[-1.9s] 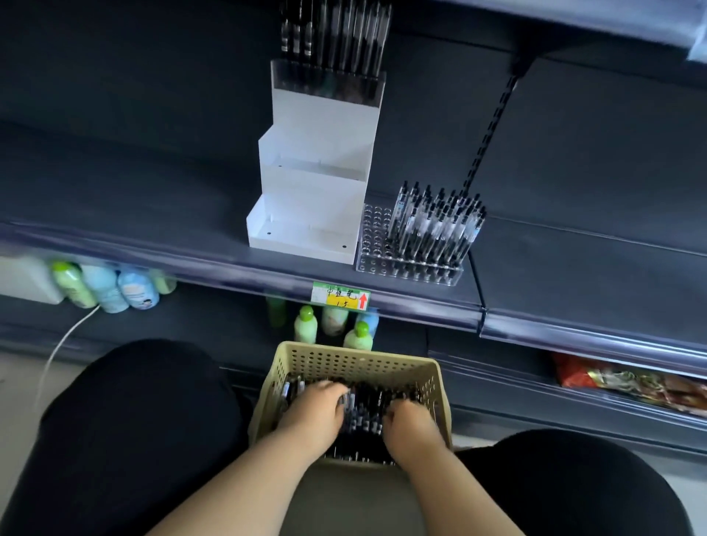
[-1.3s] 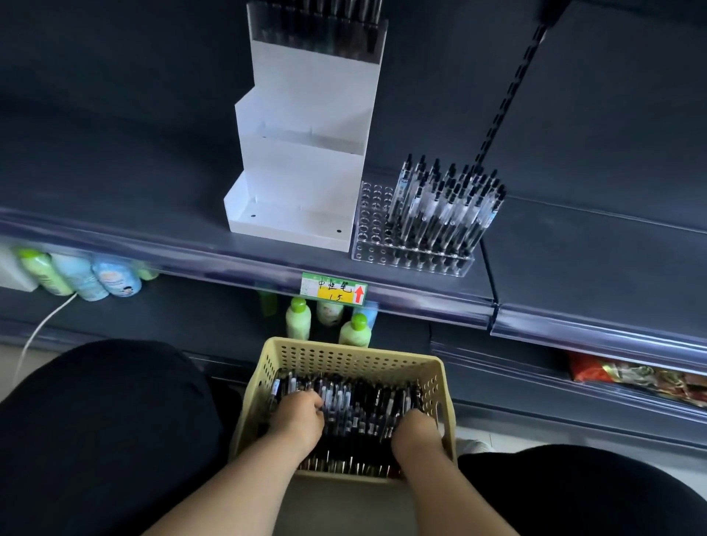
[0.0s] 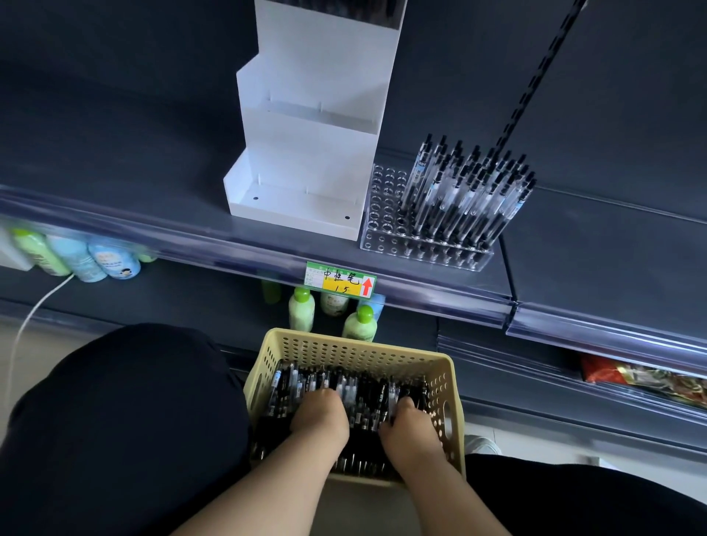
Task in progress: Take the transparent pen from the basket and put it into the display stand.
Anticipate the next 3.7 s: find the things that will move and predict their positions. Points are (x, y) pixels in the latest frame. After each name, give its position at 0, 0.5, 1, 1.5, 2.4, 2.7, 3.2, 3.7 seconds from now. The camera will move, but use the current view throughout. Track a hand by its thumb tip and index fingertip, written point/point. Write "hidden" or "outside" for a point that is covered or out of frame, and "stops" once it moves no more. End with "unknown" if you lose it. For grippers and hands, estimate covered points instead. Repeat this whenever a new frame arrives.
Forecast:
transparent pen with black clicker: hidden (359, 371) (377, 326) (377, 210) (366, 130) (367, 134) (369, 137) (382, 146)
transparent pen with black clicker: (392, 402) (387, 386) (404, 330) (423, 237) (426, 148) (422, 157) (413, 174) (413, 174)
left hand: (310, 418)/(318, 403) (353, 381)/(346, 380) (376, 342)/(371, 328) (383, 222)/(385, 200) (375, 142)/(379, 118) (378, 146)/(381, 121) (380, 148)/(381, 127) (390, 160)/(395, 133)
right hand: (387, 420)/(397, 407) (383, 404)/(389, 399) (396, 333)/(398, 338) (437, 201)/(434, 216) (430, 122)/(439, 122) (422, 132)/(429, 131) (430, 144)/(425, 144) (438, 137)/(428, 141)

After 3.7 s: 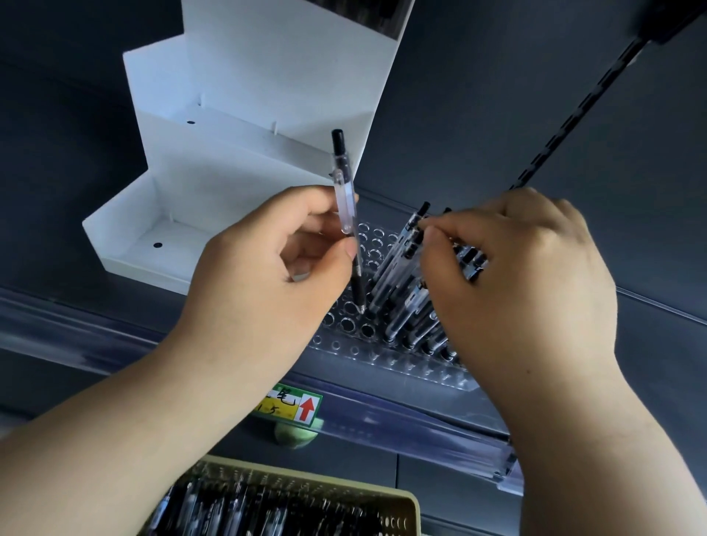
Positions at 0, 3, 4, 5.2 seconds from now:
transparent pen with black clicker: hidden hidden outside (305, 351)
transparent pen with black clicker: hidden hidden (322, 520) (377, 404)
left hand: (360, 243)/(373, 204) outside outside (315, 372)/(321, 327)
right hand: (444, 220)/(425, 218) outside outside/(316, 529) (407, 396)/(414, 415)

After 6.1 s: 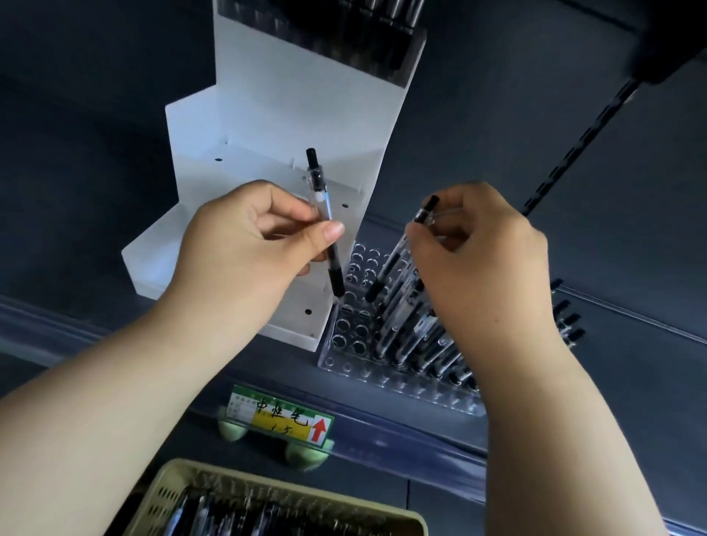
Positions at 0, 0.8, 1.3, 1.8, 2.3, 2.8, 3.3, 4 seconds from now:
transparent pen with black clicker: (326, 224) (362, 240) (387, 270) stops
transparent pen with black clicker: (400, 251) (385, 258) stops
left hand: (343, 223)/(322, 220) (377, 246)/(365, 233) (393, 285)/(384, 274) (389, 283)/(373, 255) (346, 423)/(339, 384) outside outside outside
right hand: (413, 219)/(418, 200) (420, 228)/(397, 207) (423, 231)/(406, 206) (431, 238)/(417, 214) (418, 421)/(407, 388) outside outside outside

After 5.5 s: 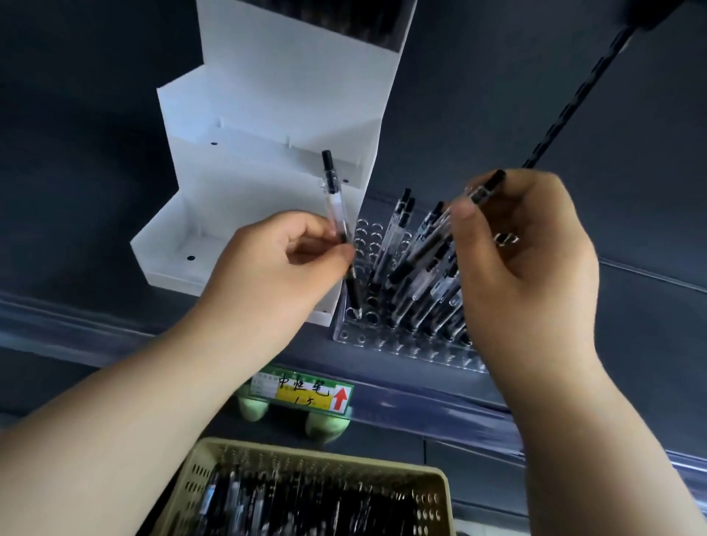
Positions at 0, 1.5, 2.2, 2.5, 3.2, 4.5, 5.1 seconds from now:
transparent pen with black clicker: (342, 234) (349, 231) (384, 239) (393, 263) (390, 266) hidden hidden
transparent pen with black clicker: (442, 230) (402, 266) hidden hidden hidden hidden hidden
left hand: (355, 246)/(355, 239) (363, 247)/(365, 239) (389, 266)/(394, 254) (397, 294)/(396, 284) (389, 293)/(388, 286) outside outside/(203, 527)
right hand: (459, 196)/(469, 197) (442, 200)/(432, 223) (432, 227)/(427, 205) (437, 231)/(427, 217) (431, 236)/(421, 220) outside outside

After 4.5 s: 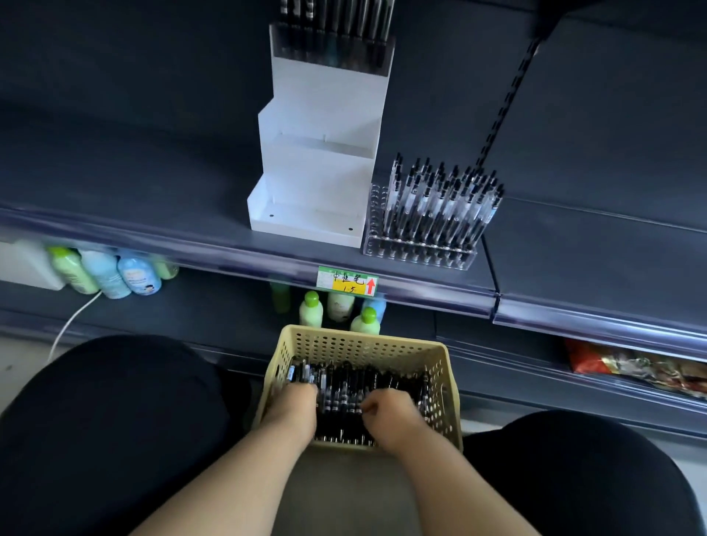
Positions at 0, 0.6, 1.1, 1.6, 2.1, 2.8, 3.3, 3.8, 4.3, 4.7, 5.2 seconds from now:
transparent pen with black clicker: hidden hidden hidden (322, 376) (337, 343) (346, 252) (355, 178) (352, 149) (352, 167) (349, 163) (348, 161)
transparent pen with black clicker: hidden hidden hidden (333, 381) (360, 358) (400, 274) (420, 135) (392, 141) (385, 157) (383, 165) (375, 171)
left hand: (297, 407)/(308, 393) (294, 401)/(288, 393) (302, 385)/(295, 384) (313, 389)/(304, 382) (342, 351)/(338, 346) (351, 247)/(353, 250) (357, 179)/(355, 172) (360, 153)/(360, 139) (360, 165)/(355, 164) (356, 162)/(351, 159) (356, 160)/(351, 157)
right hand: (368, 413)/(358, 410) (326, 405)/(325, 415) (317, 407)/(330, 414) (329, 402)/(345, 411) (345, 385)/(348, 371) (421, 252)/(418, 268) (445, 127)/(454, 110) (397, 121)/(396, 115) (388, 136)/(387, 133) (387, 143)/(388, 131) (396, 143)/(384, 149)

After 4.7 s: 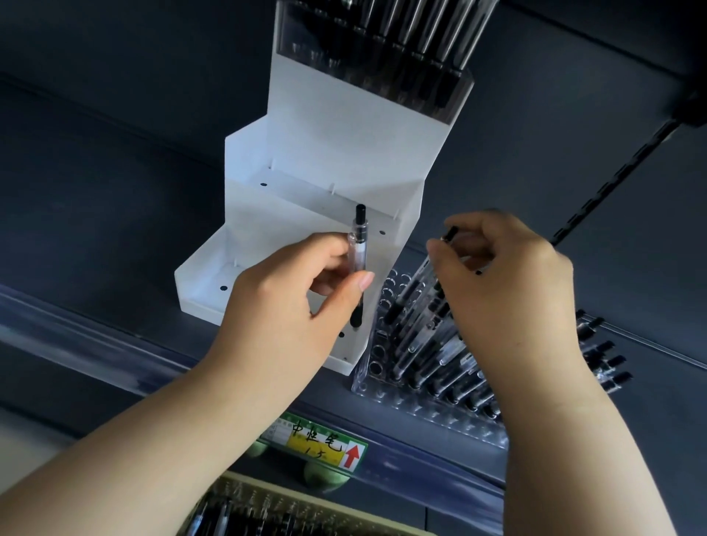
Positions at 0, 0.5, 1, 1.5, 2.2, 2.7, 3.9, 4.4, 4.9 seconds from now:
transparent pen with black clicker: (359, 266) (358, 261) (388, 255) (404, 288) (405, 293) (404, 297) hidden hidden hidden
transparent pen with black clicker: (419, 276) (404, 290) (404, 290) hidden hidden hidden hidden hidden hidden
left hand: (372, 273)/(364, 257) (373, 266)/(364, 252) (395, 264)/(396, 234) (411, 299)/(407, 286) (407, 307)/(397, 299) (402, 301)/(398, 298) outside/(264, 533) outside outside
right hand: (433, 238)/(439, 217) (452, 248)/(425, 246) (477, 254)/(426, 239) (491, 265)/(446, 237) (480, 273)/(435, 234) (476, 277)/(428, 243) outside outside outside

